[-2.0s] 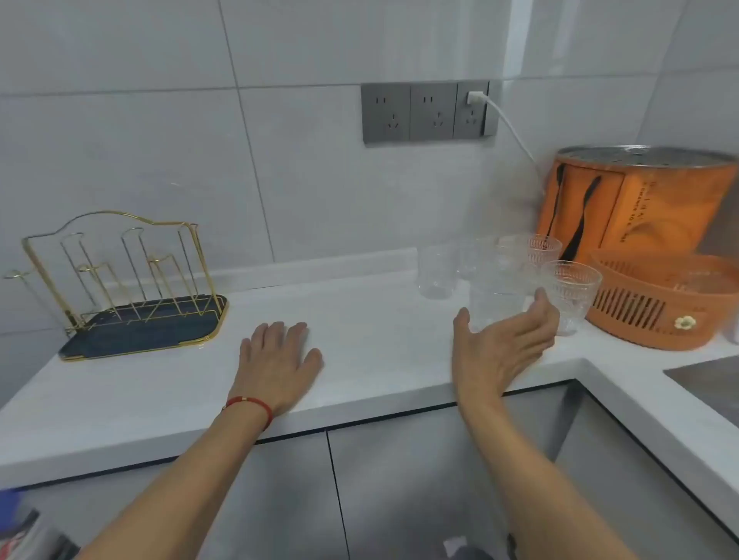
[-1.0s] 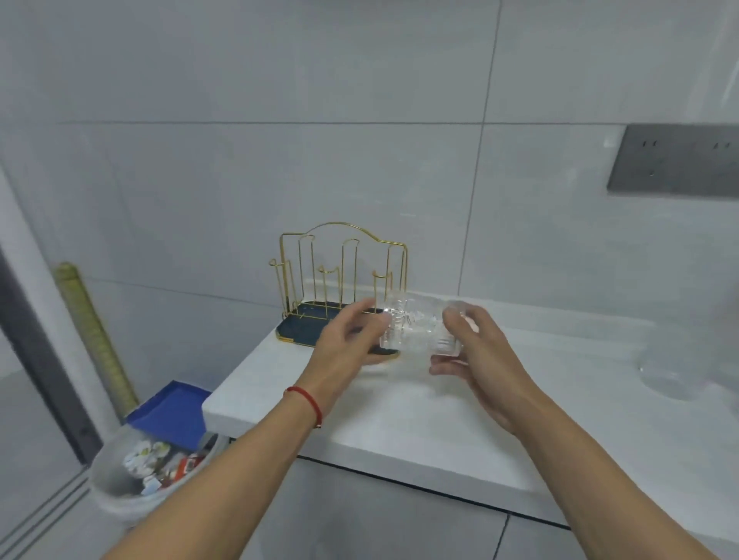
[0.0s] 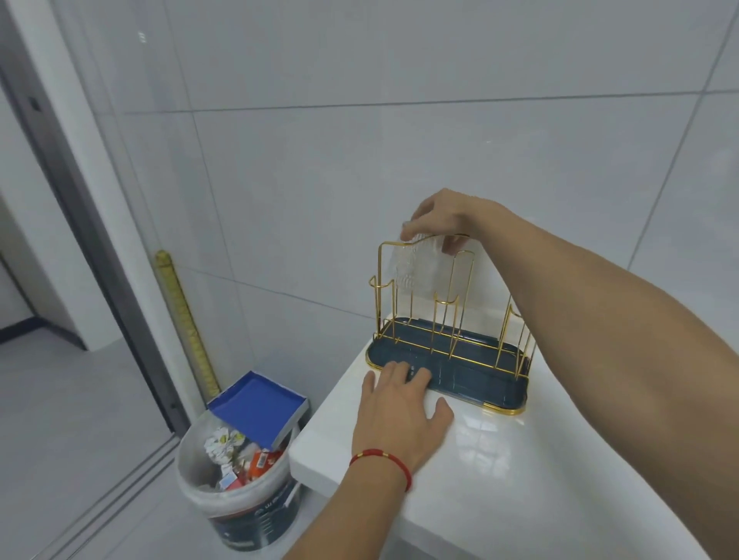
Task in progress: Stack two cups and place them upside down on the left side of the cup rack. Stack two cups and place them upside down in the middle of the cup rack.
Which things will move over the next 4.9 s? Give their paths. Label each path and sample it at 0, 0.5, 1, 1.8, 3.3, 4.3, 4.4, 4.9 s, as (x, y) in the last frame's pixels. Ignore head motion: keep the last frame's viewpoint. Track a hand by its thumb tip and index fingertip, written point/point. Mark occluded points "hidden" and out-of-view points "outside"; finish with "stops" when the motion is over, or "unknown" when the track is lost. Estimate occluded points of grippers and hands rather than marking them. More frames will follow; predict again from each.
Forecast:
clear ribbed glass cup: outside outside outside outside (574, 194) (466, 281) stops
left hand: (440, 396)/(427, 374) (439, 396)/(427, 375) (445, 405)/(431, 390) outside (490, 425)/(470, 385) (487, 423)/(468, 383) (487, 424)/(468, 384) (495, 426)/(476, 383)
right hand: (401, 239)/(413, 229) (412, 225)/(416, 230) (637, 341)/(619, 318) outside (602, 175)/(628, 156) (466, 275)/(448, 243) (472, 274)/(452, 243) (620, 369)/(598, 351)

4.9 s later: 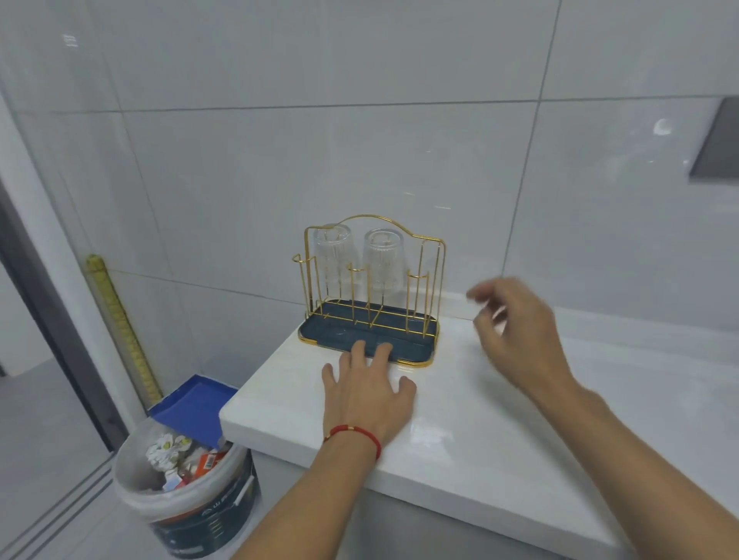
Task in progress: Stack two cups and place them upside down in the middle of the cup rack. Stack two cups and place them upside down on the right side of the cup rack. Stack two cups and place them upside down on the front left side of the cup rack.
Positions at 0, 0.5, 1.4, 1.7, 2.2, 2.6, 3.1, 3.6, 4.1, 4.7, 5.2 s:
clear ribbed glass cup: outside outside outside outside (535, 366) (509, 224) (446, 228) (429, 265) stops
left hand: (402, 373)/(390, 344) (602, 451)/(607, 412) outside outside/(732, 395) (494, 337)/(496, 330) (432, 367)/(426, 355) (429, 367)/(428, 356) (435, 370)/(428, 352) (442, 377)/(438, 356) (694, 445)/(683, 411) (715, 473)/(696, 393)
right hand: (488, 313)/(471, 299) (690, 467)/(696, 412) outside outside (582, 354)/(559, 347) (520, 215)/(539, 182) (442, 217)/(452, 197) (427, 256)/(426, 235) (549, 347)/(533, 330) outside outside

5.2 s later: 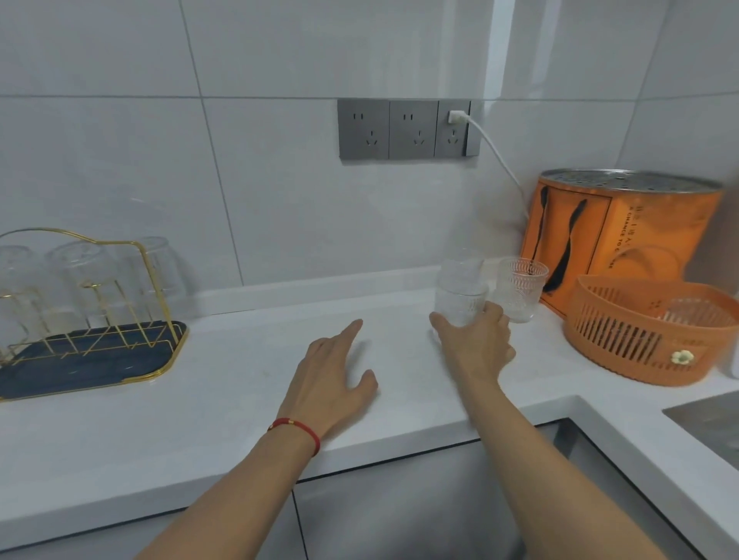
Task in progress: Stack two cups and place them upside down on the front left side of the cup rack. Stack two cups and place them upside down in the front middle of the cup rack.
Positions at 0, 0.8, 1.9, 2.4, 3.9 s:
clear ribbed glass cup: (460, 297) (220, 346) outside outside outside
left hand: (368, 370)/(358, 319) (187, 352)/(171, 318) (78, 425)/(72, 382) (65, 426)/(79, 400) (362, 352)/(347, 332)
right hand: (435, 314)/(482, 308) (235, 326)/(234, 325) outside outside (425, 290)/(470, 290)

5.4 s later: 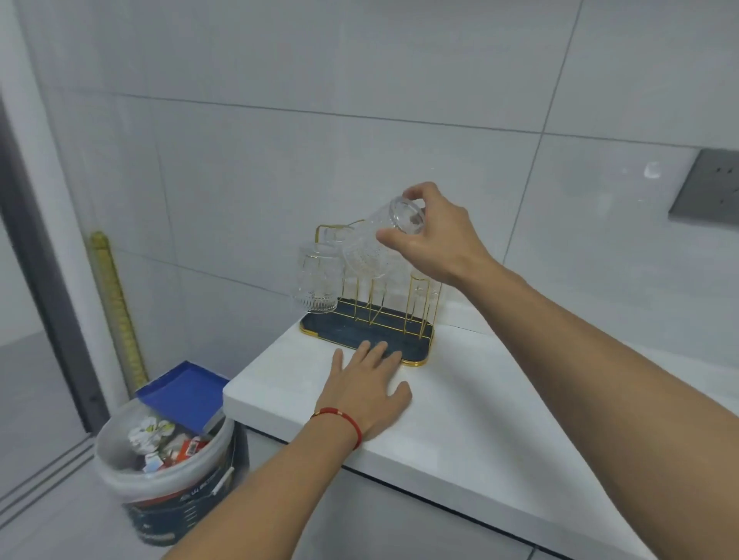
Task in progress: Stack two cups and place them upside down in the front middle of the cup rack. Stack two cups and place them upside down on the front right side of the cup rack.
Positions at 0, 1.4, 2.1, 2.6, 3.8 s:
clear ribbed glass cup: (379, 237) (363, 292) stops
clear ribbed glass cup: outside outside outside (584, 398) (412, 303)
left hand: (403, 379)/(398, 348) (665, 431)/(659, 401) (702, 454)/(666, 398) (571, 367)/(561, 368) (422, 377)/(413, 376)
right hand: (381, 230)/(405, 195) outside outside (604, 408)/(619, 353) (398, 282)/(416, 257)

